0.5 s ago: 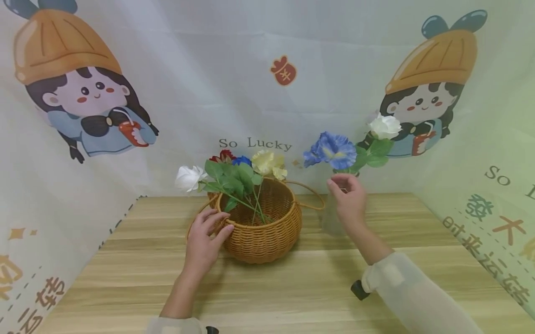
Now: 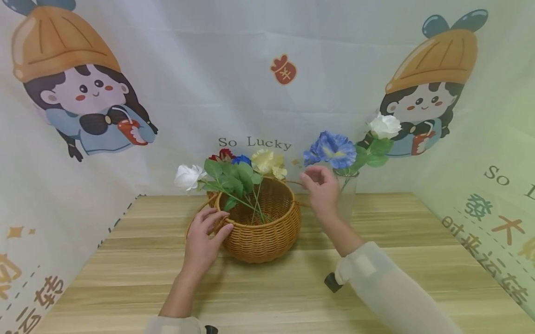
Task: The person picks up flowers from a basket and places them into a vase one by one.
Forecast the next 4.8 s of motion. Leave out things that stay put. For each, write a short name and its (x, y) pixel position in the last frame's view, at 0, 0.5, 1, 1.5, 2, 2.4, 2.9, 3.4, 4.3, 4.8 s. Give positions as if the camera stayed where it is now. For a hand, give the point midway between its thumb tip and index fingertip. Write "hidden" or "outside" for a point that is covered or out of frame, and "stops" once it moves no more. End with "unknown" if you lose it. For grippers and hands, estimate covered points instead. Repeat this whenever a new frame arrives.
yellow flower with stem: (267, 167) (267, 167) (267, 167) (267, 167) (267, 167) (266, 165) (264, 161) (259, 158) (260, 152) (276, 140)
right hand: (295, 172) (276, 170) (258, 175) (254, 180) (249, 184) (247, 185) (248, 183) (248, 182) (251, 181) (264, 173)

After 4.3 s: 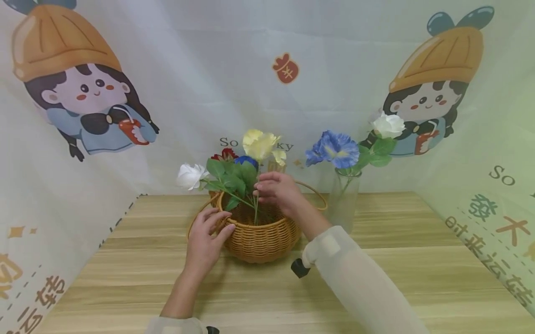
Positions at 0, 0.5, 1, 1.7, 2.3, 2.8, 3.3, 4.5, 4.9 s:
yellow flower with stem: (262, 151) (278, 140) (310, 122) (362, 109) (422, 101) (456, 93) (435, 112) (405, 137) (401, 138)
right hand: (252, 181) (266, 172) (288, 158) (328, 145) (369, 134) (391, 126) (380, 139) (358, 160) (355, 162)

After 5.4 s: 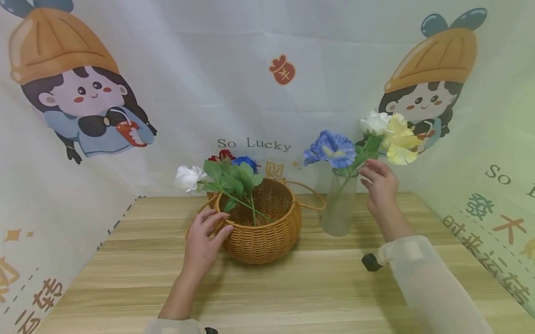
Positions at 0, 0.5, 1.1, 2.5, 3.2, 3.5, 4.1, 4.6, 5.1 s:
yellow flower with stem: (396, 140) (394, 141) (391, 142) (372, 164) stops
right hand: (350, 164) (348, 165) (346, 165) (345, 187) (337, 196) (332, 196) (310, 190) (288, 181) (260, 175)

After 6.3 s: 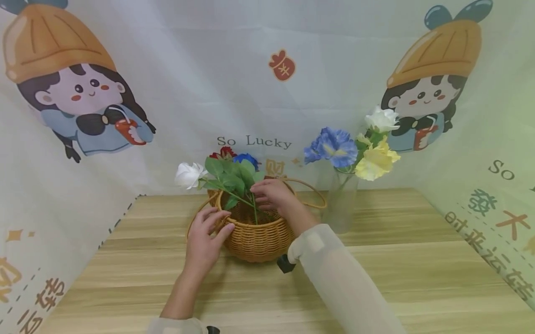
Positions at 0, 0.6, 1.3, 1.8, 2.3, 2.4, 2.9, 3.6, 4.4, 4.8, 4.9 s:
dark blue rose with leafy stem: (247, 167) (248, 168) (250, 168) (254, 162) (252, 160) (251, 160) (243, 158) (261, 139) (311, 108) (345, 87) (351, 81)
right hand: (246, 188) (243, 191) (244, 190) (245, 189) (244, 188) (245, 188) (242, 189) (250, 178) (292, 152) (317, 135) (323, 131)

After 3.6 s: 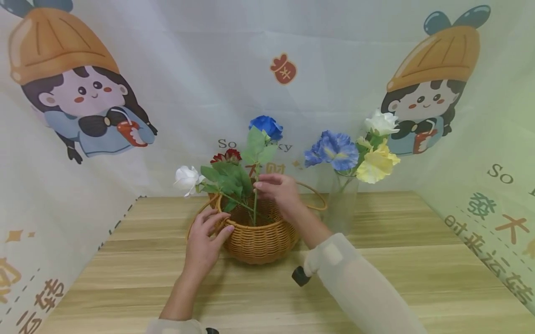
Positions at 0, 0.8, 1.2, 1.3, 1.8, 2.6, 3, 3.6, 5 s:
dark blue rose with leafy stem: (262, 142) (312, 111) (345, 90) (352, 85) (386, 74) (395, 104) (403, 117) (410, 132) (408, 152)
right hand: (251, 180) (293, 155) (318, 137) (324, 134) (346, 124) (353, 145) (354, 153) (354, 161) (348, 168)

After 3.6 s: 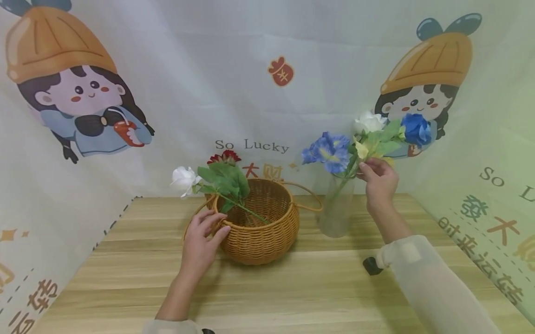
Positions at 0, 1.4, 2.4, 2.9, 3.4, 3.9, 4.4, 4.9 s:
dark blue rose with leafy stem: (405, 135) (402, 154) (398, 163) stops
right hand: (350, 162) (344, 170) (341, 183) (335, 193) (322, 192) (302, 189) (286, 185) (267, 177)

